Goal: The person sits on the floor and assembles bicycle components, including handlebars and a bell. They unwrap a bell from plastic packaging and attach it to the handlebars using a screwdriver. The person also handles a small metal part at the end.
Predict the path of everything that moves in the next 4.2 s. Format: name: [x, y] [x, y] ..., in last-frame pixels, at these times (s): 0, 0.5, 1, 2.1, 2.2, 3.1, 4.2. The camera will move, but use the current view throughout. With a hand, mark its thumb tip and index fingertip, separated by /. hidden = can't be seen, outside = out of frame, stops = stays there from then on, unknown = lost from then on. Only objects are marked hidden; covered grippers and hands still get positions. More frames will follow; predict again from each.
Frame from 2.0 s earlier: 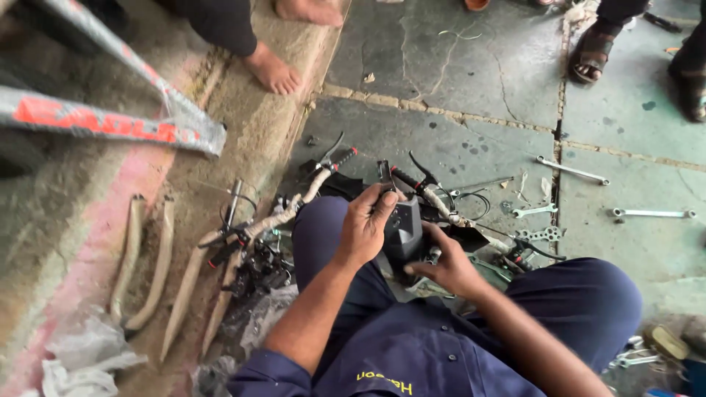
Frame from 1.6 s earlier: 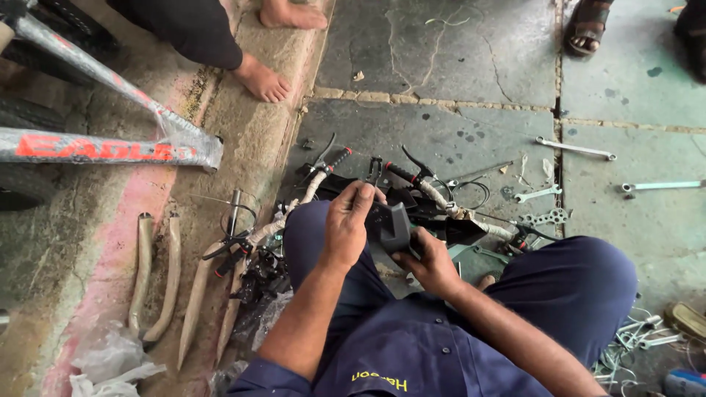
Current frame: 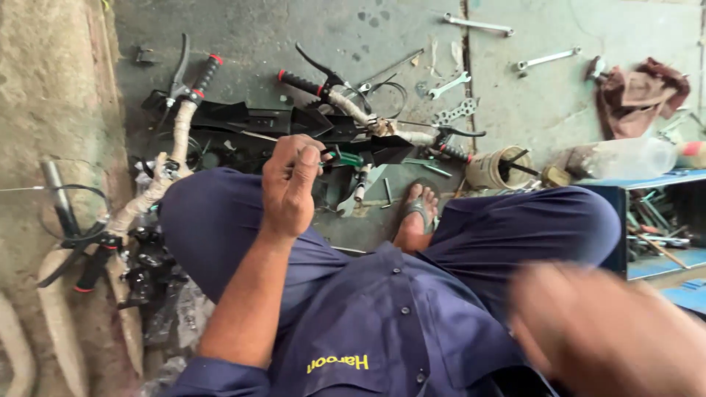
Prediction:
small black metal bracket: [323, 158] [318, 160] hidden [410, 167] [410, 170] [363, 176] [236, 121]
left hand: [309, 150]/[321, 159] [299, 170]/[318, 160] [357, 178]/[349, 182] [407, 213]/[390, 196] [407, 214]/[389, 198] [353, 188]/[349, 189] [235, 139]/[256, 107]

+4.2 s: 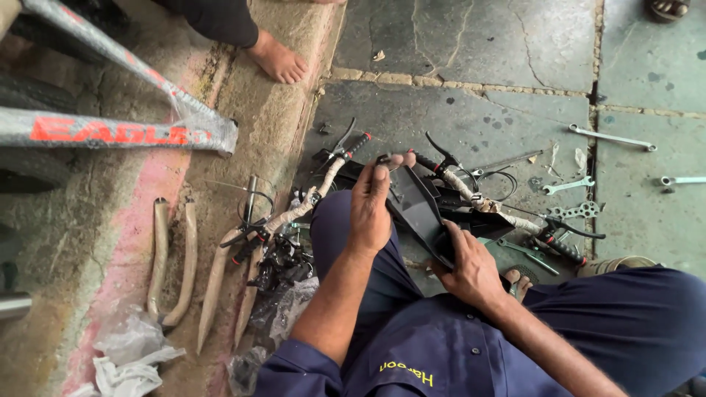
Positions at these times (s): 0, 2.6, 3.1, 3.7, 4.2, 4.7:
black plastic mudguard: [421, 215] hidden [370, 204] [406, 263] [394, 269] [387, 274]
small black metal bracket: [384, 161] hidden hidden [411, 209] [414, 215] [410, 215]
small open-end wrench: hidden [510, 334] [497, 327] [620, 213] [443, 218] [435, 219]
right hand: [429, 267]/[445, 219] [494, 356]/[503, 354] [498, 340]/[499, 341] [602, 238]/[598, 226] [451, 227]/[453, 216] [440, 236]/[441, 229]

